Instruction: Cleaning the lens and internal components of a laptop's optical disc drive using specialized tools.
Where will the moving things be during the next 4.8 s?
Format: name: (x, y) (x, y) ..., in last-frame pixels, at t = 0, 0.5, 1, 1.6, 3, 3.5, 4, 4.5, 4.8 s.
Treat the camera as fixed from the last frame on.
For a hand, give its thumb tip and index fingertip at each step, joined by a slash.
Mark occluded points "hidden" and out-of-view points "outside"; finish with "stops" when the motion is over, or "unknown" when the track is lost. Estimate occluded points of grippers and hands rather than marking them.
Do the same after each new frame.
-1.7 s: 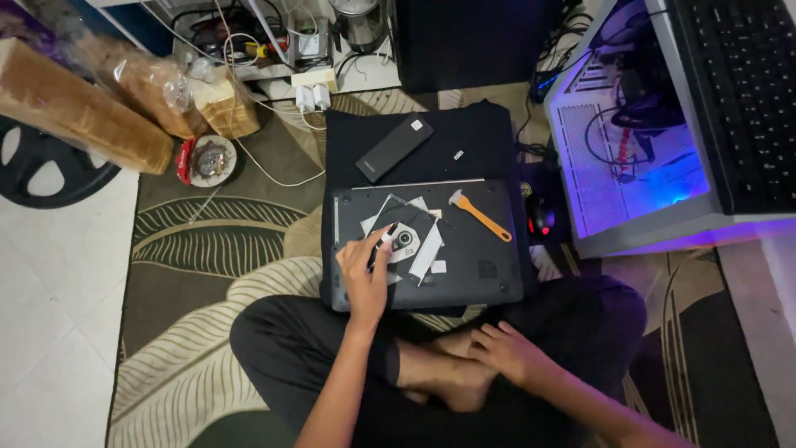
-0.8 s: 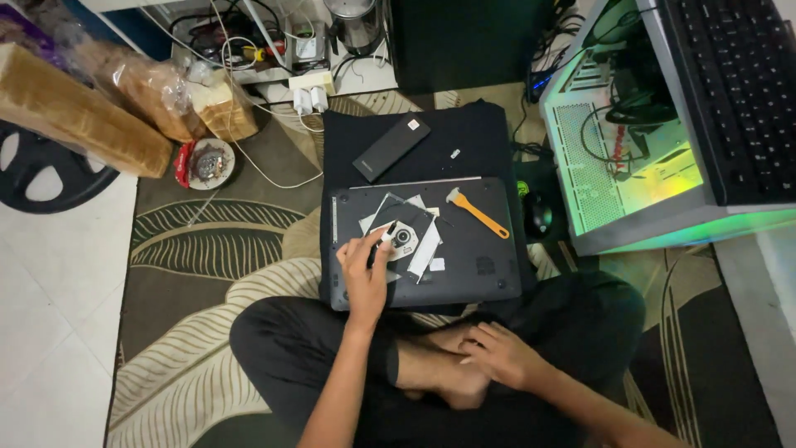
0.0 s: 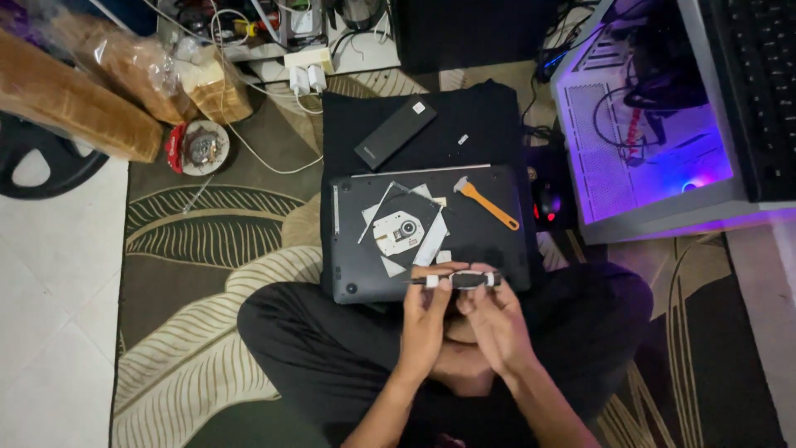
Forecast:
black and white screwdriver: (460, 280) (497, 238) (466, 240) (414, 209) (454, 195) (473, 203) (451, 219) (447, 226) (452, 227)
laptop optical disc drive: (403, 227) (405, 225) (402, 243) (403, 243) (409, 236) (411, 236) (411, 238) (400, 230) (394, 225)
left hand: (446, 278)/(456, 271) (415, 255)/(377, 211) (390, 262)/(380, 218) (391, 241)/(389, 213) (397, 244)/(401, 235) (419, 274)/(398, 224) (419, 285)/(397, 225) (411, 273)/(376, 233) (408, 266)/(363, 232)
right hand: (478, 288)/(472, 269) (525, 230)/(505, 218) (474, 247)/(473, 231) (419, 219)/(426, 213) (471, 206)/(474, 197) (481, 228)/(494, 195) (464, 233)/(463, 212) (458, 246)/(462, 220) (467, 239)/(473, 227)

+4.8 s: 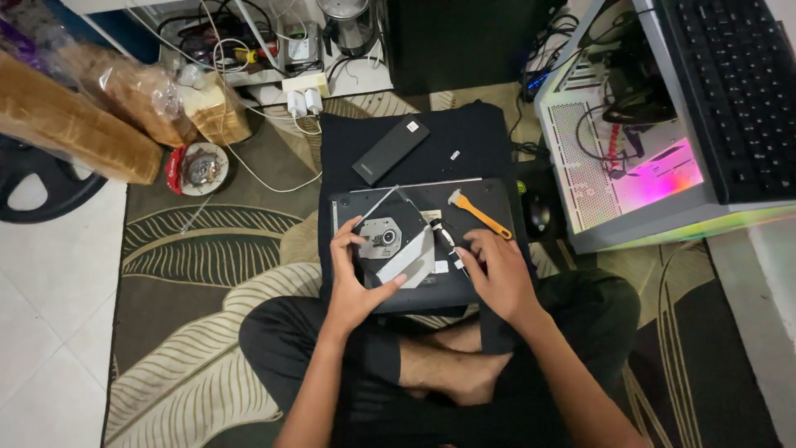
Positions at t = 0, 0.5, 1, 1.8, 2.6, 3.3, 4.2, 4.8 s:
laptop optical disc drive: (392, 238) (459, 236) (406, 286) (401, 262) (406, 263) (391, 257) stops
tiny dark screw: hidden hidden hidden hidden (365, 300) (398, 275) hidden hidden
left hand: (406, 278)/(361, 246) (481, 301)/(434, 236) (361, 242)/(395, 205) (252, 288)/(286, 239) (308, 248)/(351, 203) (331, 233)/(384, 182) (372, 237)/(412, 192) (439, 210)/(447, 189)
right hand: (461, 252)/(466, 240) (472, 250)/(479, 223) (419, 320)/(414, 294) (425, 277)/(428, 254) (423, 307)/(429, 279) (427, 309)/(435, 281) (447, 304)/(430, 280) (475, 280)/(454, 272)

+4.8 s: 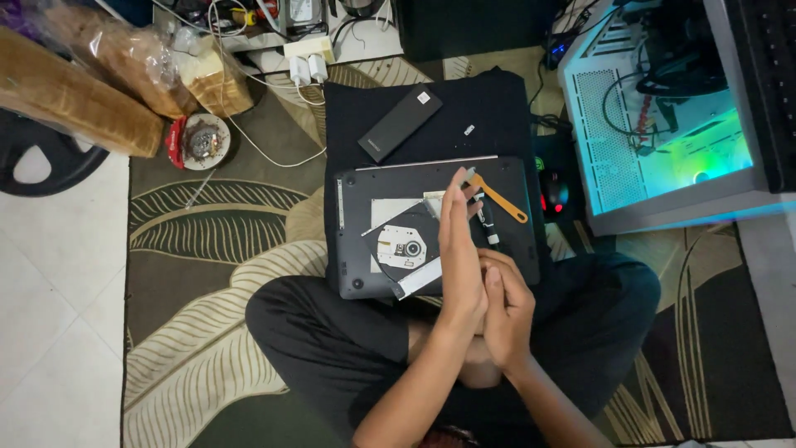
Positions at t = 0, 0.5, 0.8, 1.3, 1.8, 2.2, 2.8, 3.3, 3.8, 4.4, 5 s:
black and white screwdriver: (485, 217) (485, 217) (485, 217) (485, 217) (485, 217) (485, 217) (485, 217) (473, 213) (496, 211) (436, 227) (435, 234)
left hand: (454, 195)/(463, 169) (414, 199)/(415, 175) (363, 226)/(384, 215) (406, 283)/(373, 229) (406, 284)/(374, 230) (407, 286)/(374, 231) (407, 286)/(374, 231) (408, 284)/(375, 230) (411, 273)/(390, 229) (409, 262)/(397, 248) (409, 262)/(393, 249)
right hand: (491, 270)/(468, 259) (494, 250)/(470, 250) (482, 247)/(453, 243) (414, 252)/(395, 246) (419, 252)/(400, 251) (419, 257)/(398, 252) (423, 252)/(403, 247) (486, 222)/(500, 223) (498, 228)/(499, 244) (418, 237)/(417, 230) (420, 242)/(420, 235)

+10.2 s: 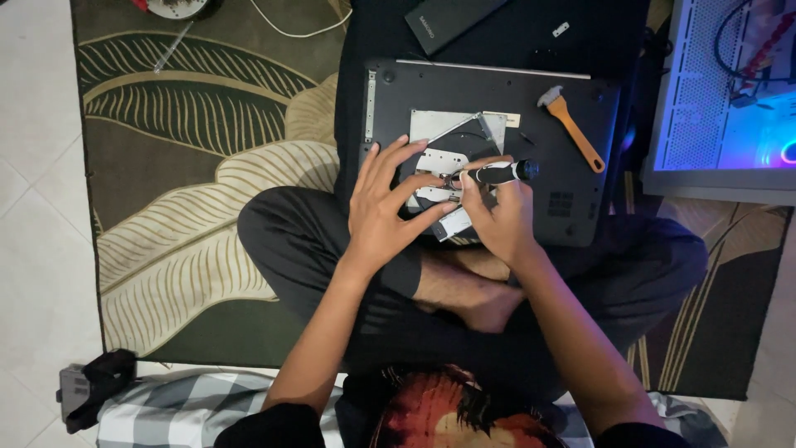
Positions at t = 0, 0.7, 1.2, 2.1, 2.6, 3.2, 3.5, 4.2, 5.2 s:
black and white screwdriver: (498, 173) (495, 172) (550, 175) (551, 153) (539, 165) (550, 171) (527, 168) stops
laptop optical disc drive: (455, 177) (456, 177) (458, 176) (464, 183) (466, 178) stops
left hand: (455, 204)/(441, 184) (455, 206)/(434, 182) (466, 224)/(439, 165) (466, 237)/(444, 160) (464, 247)/(457, 170) (457, 182)/(454, 136) (478, 183)/(469, 123) stops
right hand: (469, 173)/(471, 164) (469, 170)/(472, 167) (516, 171)/(509, 169) (524, 155)/(515, 150) (518, 156)/(513, 153) (524, 162)/(516, 156) (499, 166)/(496, 161) (504, 163)/(503, 160) (498, 168)/(497, 163)

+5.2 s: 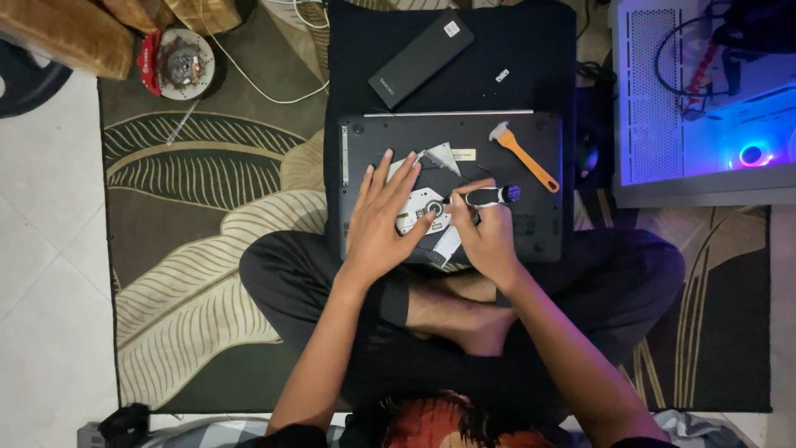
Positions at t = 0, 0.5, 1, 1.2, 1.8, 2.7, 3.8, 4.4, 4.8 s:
black and white screwdriver: (485, 197) (478, 200) (491, 195) (486, 197) (481, 200) (481, 198) (481, 200) (519, 196) (512, 145)
left hand: (435, 213)/(421, 164) (436, 214)/(419, 163) (436, 214)/(420, 165) (437, 215)/(420, 164) (439, 213)/(420, 164) (437, 215)/(420, 165) (438, 212)/(420, 164) (440, 213)/(415, 163) (448, 224)/(409, 167)
right hand: (457, 198)/(457, 194) (456, 196)/(453, 199) (463, 195)/(461, 194) (459, 196)/(460, 194) (456, 198)/(456, 195) (456, 198)/(457, 196) (460, 195)/(459, 196) (492, 190)/(486, 189) (498, 165)/(501, 176)

